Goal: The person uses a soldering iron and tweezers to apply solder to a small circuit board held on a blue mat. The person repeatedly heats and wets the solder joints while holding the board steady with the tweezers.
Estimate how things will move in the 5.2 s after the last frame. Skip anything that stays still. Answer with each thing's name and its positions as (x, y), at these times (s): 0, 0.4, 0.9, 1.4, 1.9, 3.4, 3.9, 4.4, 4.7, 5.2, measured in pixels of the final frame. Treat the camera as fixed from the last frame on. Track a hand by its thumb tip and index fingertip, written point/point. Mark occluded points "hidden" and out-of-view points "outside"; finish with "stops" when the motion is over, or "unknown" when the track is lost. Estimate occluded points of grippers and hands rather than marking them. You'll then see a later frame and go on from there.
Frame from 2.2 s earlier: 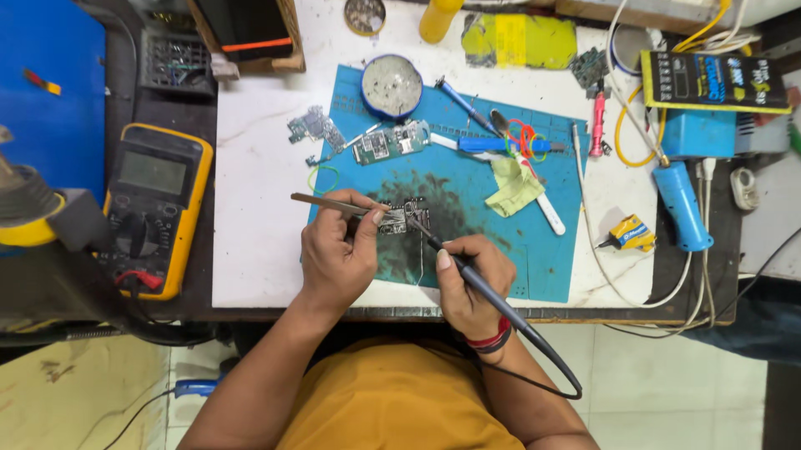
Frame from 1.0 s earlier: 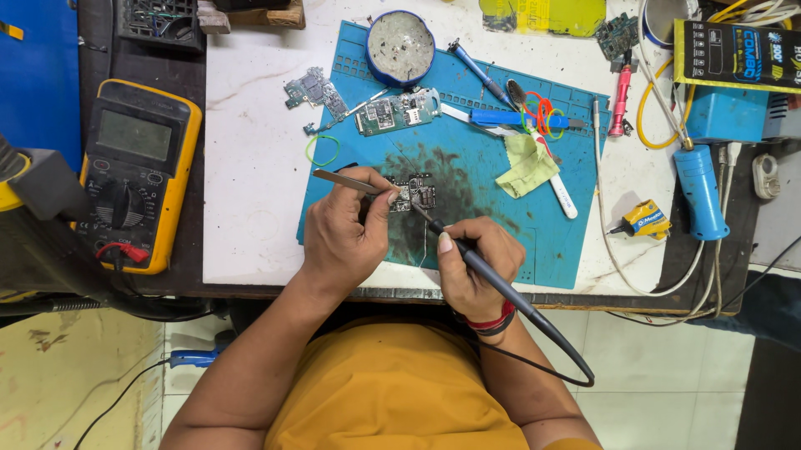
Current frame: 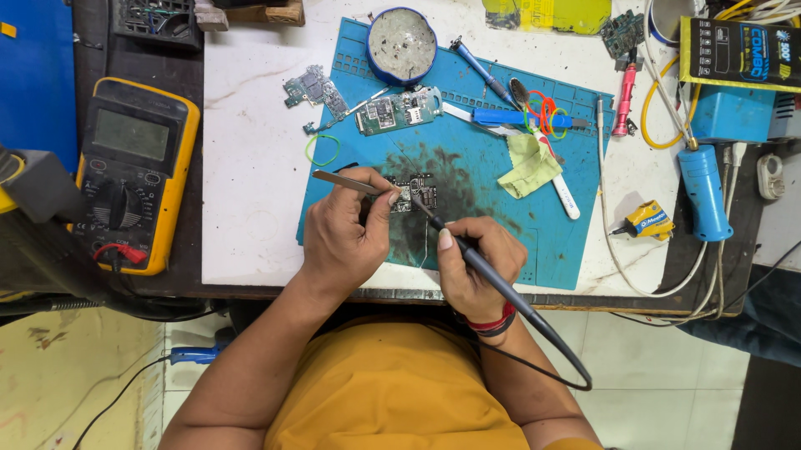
grey-blue soldering iron: (491, 276) (487, 279) (483, 277) (483, 276) (484, 279) (440, 246) (475, 263) (485, 281) stops
right hand: (446, 228)/(453, 229) (445, 233)/(453, 232) (444, 233)/(451, 230) (447, 231)/(455, 231) (447, 231)/(455, 231) (427, 214)/(428, 178) (440, 222)/(455, 208) (439, 231)/(444, 233) stops

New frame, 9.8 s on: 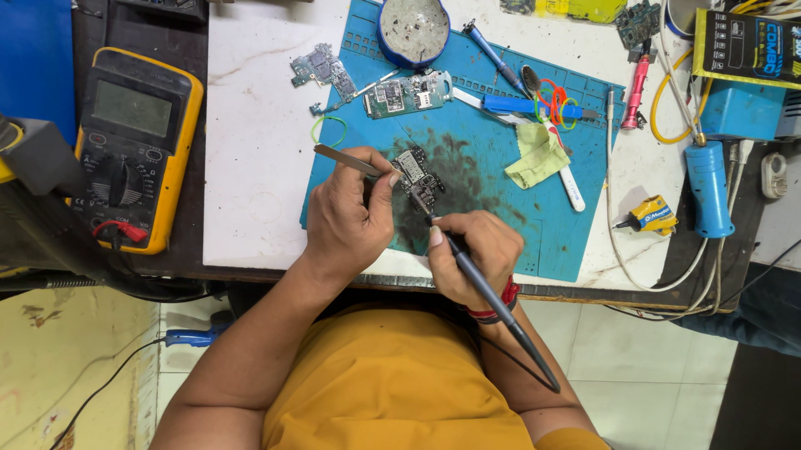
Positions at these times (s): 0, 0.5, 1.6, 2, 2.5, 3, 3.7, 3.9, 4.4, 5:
grey-blue soldering iron: (476, 276) (476, 276) (483, 274) (485, 276) (484, 276) (486, 274) (448, 227) (434, 221) (442, 224) (441, 223)
metal tweezers: (359, 165) (359, 165) (361, 164) (362, 165) (362, 165) (361, 165) (336, 159) (318, 133) (345, 33) (349, 33)
left hand: (393, 173)/(381, 164) (392, 173)/(380, 165) (393, 173)/(381, 162) (393, 174)/(381, 163) (393, 175)/(381, 164) (395, 173)/(381, 164) (380, 165)/(367, 154) (368, 141)/(354, 127) (382, 32)/(368, 26) (382, 29)/(371, 32)
right hand: (438, 228)/(441, 223) (436, 228)/(440, 223) (436, 226)/(445, 227) (438, 226)/(444, 228) (438, 228)/(442, 228) (441, 224)/(449, 226) (418, 204)/(439, 171) (420, 200)/(416, 169) (417, 201)/(431, 169) (413, 205)/(428, 169)

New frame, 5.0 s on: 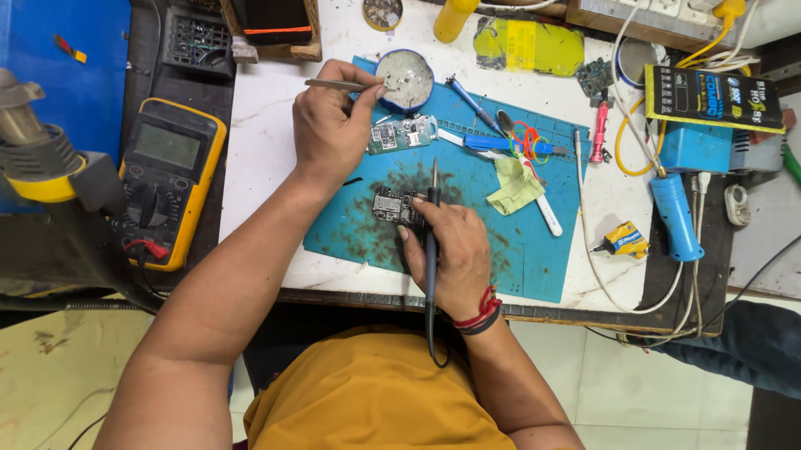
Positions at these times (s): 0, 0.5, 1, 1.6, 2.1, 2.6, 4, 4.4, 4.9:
grey-blue soldering iron: (432, 247) (437, 250) (435, 251) (454, 251) (477, 287) (482, 292) stops
metal tweezers: (350, 86) (336, 83) (317, 81) (307, 96) (350, 213) (359, 211) stops
left hand: (379, 82)/(369, 85) (370, 79)/(359, 81) (357, 80)/(341, 78) (351, 93)/(334, 86) (384, 212)/(373, 211) (394, 217)/(381, 212) stops
right hand: (406, 232)/(419, 199) (405, 232)/(424, 199) (400, 233)/(422, 200) (426, 230)/(462, 196) (447, 251)/(452, 243) (444, 253)/(451, 251) stops

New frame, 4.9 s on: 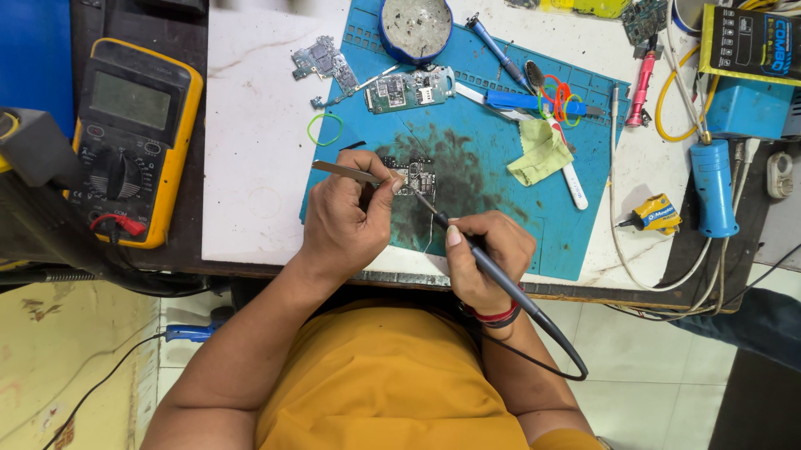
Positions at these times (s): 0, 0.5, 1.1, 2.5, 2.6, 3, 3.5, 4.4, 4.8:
grey-blue soldering iron: (493, 269) (494, 268) (493, 269) (493, 272) (495, 272) (479, 262) (454, 237) (485, 273) (484, 273)
right hand: (453, 227)/(457, 226) (455, 223)/(460, 225) (456, 227)/(460, 228) (459, 229)/(463, 233) (459, 227)/(464, 230) (453, 217)/(455, 200) (429, 196)/(440, 172) (451, 230)/(461, 230) (449, 229)/(459, 229)

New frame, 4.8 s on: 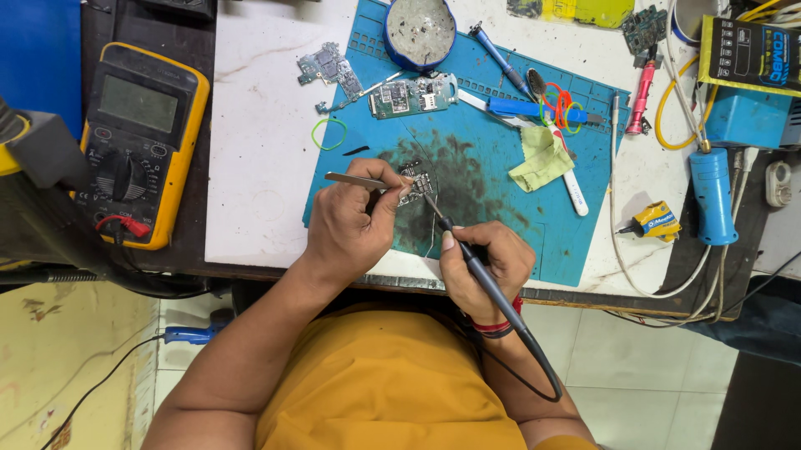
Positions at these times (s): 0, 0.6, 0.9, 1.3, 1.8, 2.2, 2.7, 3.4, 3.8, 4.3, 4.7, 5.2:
metal tweezers: (369, 183) (369, 182) (369, 182) (367, 181) (368, 181) (367, 181) (363, 182) (364, 187) (364, 187) (363, 185) (356, 181) (342, 200)
left hand: (406, 187)/(394, 181) (405, 186)/(392, 180) (406, 186)/(392, 180) (403, 184)/(389, 180) (403, 184)/(389, 180) (403, 184)/(389, 180) (399, 184)/(387, 178) (401, 190)/(383, 181) (401, 190)/(383, 184) (401, 190)/(383, 182) (400, 186)/(385, 178) (381, 199)/(371, 195)

